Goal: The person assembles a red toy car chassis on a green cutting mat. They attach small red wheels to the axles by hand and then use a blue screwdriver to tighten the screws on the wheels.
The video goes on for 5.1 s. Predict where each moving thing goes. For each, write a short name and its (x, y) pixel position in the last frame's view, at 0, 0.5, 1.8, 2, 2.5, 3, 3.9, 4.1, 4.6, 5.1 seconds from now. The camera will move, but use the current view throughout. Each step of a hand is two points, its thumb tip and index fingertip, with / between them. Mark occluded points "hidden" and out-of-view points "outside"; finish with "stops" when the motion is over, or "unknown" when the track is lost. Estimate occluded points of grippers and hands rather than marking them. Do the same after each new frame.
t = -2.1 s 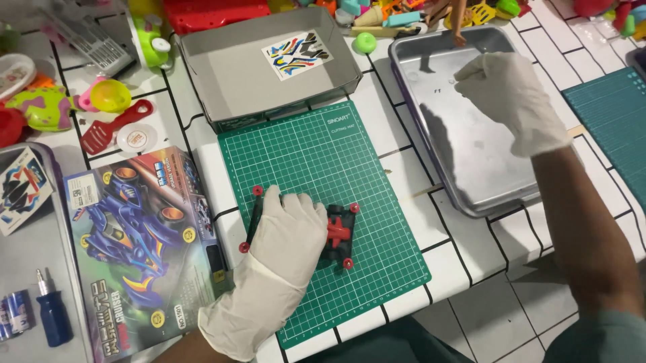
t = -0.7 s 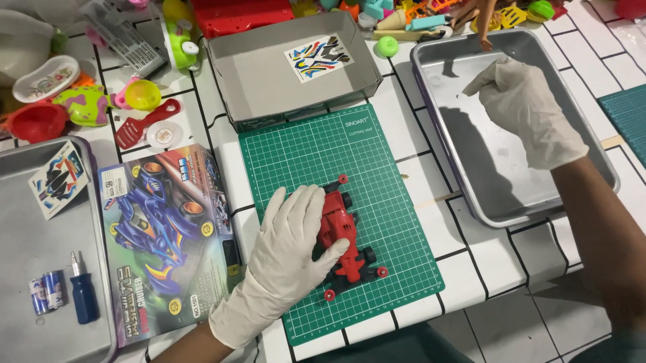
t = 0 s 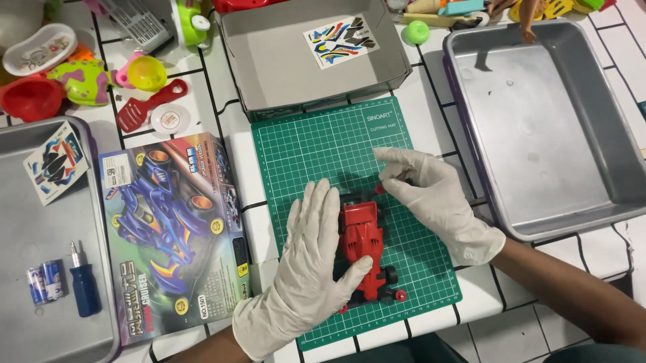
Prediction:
tiny metal screw: (416, 154) (379, 173) (378, 180) (377, 184) hidden hidden hidden hidden (377, 183) hidden
right hand: (384, 179)/(376, 154) (393, 175)/(382, 172) (388, 184)/(385, 177) (385, 186)/(381, 180) (380, 190)/(375, 183) (378, 188)/(373, 180) (378, 189)/(376, 186) (381, 191)/(377, 185) (385, 183)/(380, 180) (384, 188)/(378, 172)

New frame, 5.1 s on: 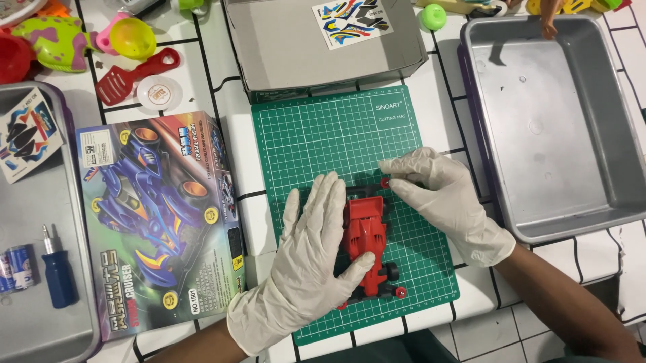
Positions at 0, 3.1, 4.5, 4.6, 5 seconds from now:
red toy car: (365, 242) (395, 262) stops
right hand: (391, 182)/(386, 166) (551, 205)/(536, 194) (517, 214)/(507, 203) (465, 188)/(460, 190) (391, 167)/(372, 156)

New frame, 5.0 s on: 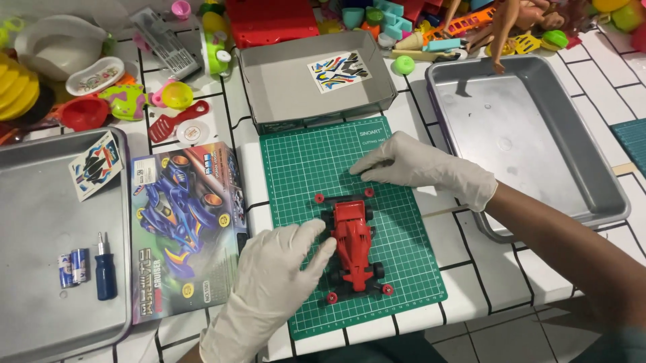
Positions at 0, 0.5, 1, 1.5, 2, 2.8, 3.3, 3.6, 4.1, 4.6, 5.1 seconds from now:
left hand: (330, 241)/(319, 227) (342, 218)/(337, 205) (333, 218)/(330, 205) (339, 217)/(328, 198) (336, 216)/(328, 203) stops
right hand: (365, 180)/(350, 173) (363, 167)/(359, 162) (378, 187)/(374, 186) (372, 192)/(368, 191) (371, 193)/(366, 191) (373, 193)/(367, 192) (372, 199)/(371, 191) (370, 192)/(363, 190) (369, 194)/(364, 189) (369, 191)/(372, 190) (374, 189)/(387, 204)

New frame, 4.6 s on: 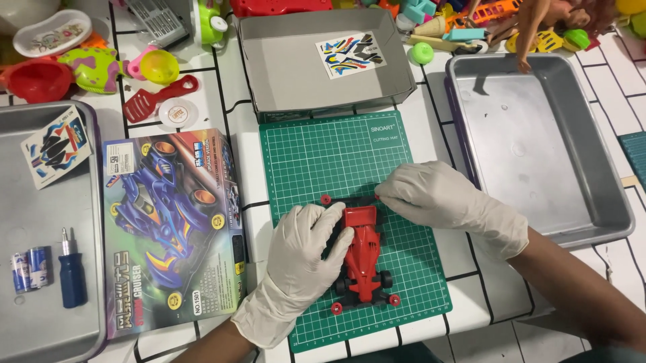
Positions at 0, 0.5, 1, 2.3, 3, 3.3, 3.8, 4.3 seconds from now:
red toy car: (361, 250) (362, 251) (361, 252) (335, 242) (339, 243) stops
tiny metal screw: (486, 114) (486, 114) hidden hidden (398, 213) (393, 218) stops
left hand: (347, 225)/(339, 206) (348, 226)/(342, 209) (370, 250)/(337, 244) (335, 266)/(347, 226) (340, 271)/(346, 228) (340, 271)/(345, 228) (339, 270)/(341, 232) (338, 268)/(339, 233)
right hand: (382, 195)/(384, 194) (386, 193)/(399, 210) (502, 122)/(494, 130) (481, 159)/(467, 150) (407, 215)/(402, 215) (403, 218)/(397, 215) stops

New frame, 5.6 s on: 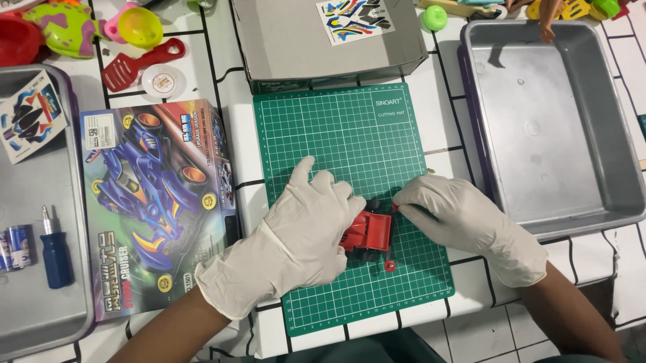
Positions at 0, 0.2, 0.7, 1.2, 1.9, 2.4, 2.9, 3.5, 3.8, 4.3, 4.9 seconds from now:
blue screwdriver: (55, 251) (55, 251) (55, 251) (55, 251) (55, 251) (55, 251) (52, 251) (47, 252) (381, 197) (468, 167) (439, 164)
left hand: (338, 250)/(339, 218) (338, 250)/(339, 216) (340, 249)/(340, 214) (340, 249)/(341, 212) (341, 255)/(357, 199) (345, 252)/(360, 198) (89, 218)/(82, 230) (63, 276)/(48, 287) (376, 221)/(351, 234) (403, 236)/(380, 193) (394, 249)/(373, 203)
right hand: (402, 204)/(401, 206) (409, 203)/(400, 198) (402, 202)/(406, 207) (405, 206)/(401, 191) (408, 201)/(416, 211) (407, 186)/(406, 155) (426, 173)/(422, 162) (460, 189)/(450, 178) (425, 208)/(443, 208) (460, 170)/(486, 146) (436, 170)/(476, 138)

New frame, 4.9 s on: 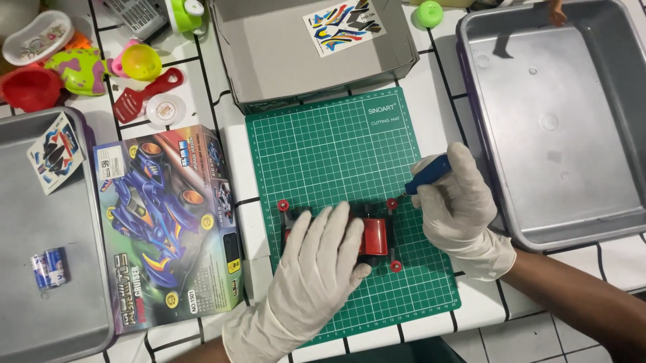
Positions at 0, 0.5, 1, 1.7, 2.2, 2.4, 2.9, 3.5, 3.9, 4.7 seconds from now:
red toy car: (338, 237) (339, 237) (340, 237) (339, 236) (340, 236) (340, 236) (339, 234) (337, 234) (335, 205) (339, 189)
blue screwdriver: (425, 176) (418, 181) (420, 176) (415, 177) (419, 179) (415, 179) (394, 166) (353, 153) (416, 137) (409, 175)
left hand: (373, 270)/(357, 221) (372, 258)/(359, 230) (370, 257)/(360, 230) (370, 258)/(360, 230) (369, 257)/(360, 230) (367, 257)/(360, 228) (368, 255)/(359, 228) (367, 257)/(356, 230) (355, 220)/(356, 199) (363, 221)/(347, 190)
right hand: (426, 181)/(459, 150) (421, 183)/(441, 155) (422, 180)/(443, 149) (411, 183)/(428, 151) (431, 183)/(436, 154) (426, 178)/(435, 148) (420, 175)/(417, 157) (356, 161)/(367, 143) (415, 145)/(421, 145) (407, 188)/(423, 142)

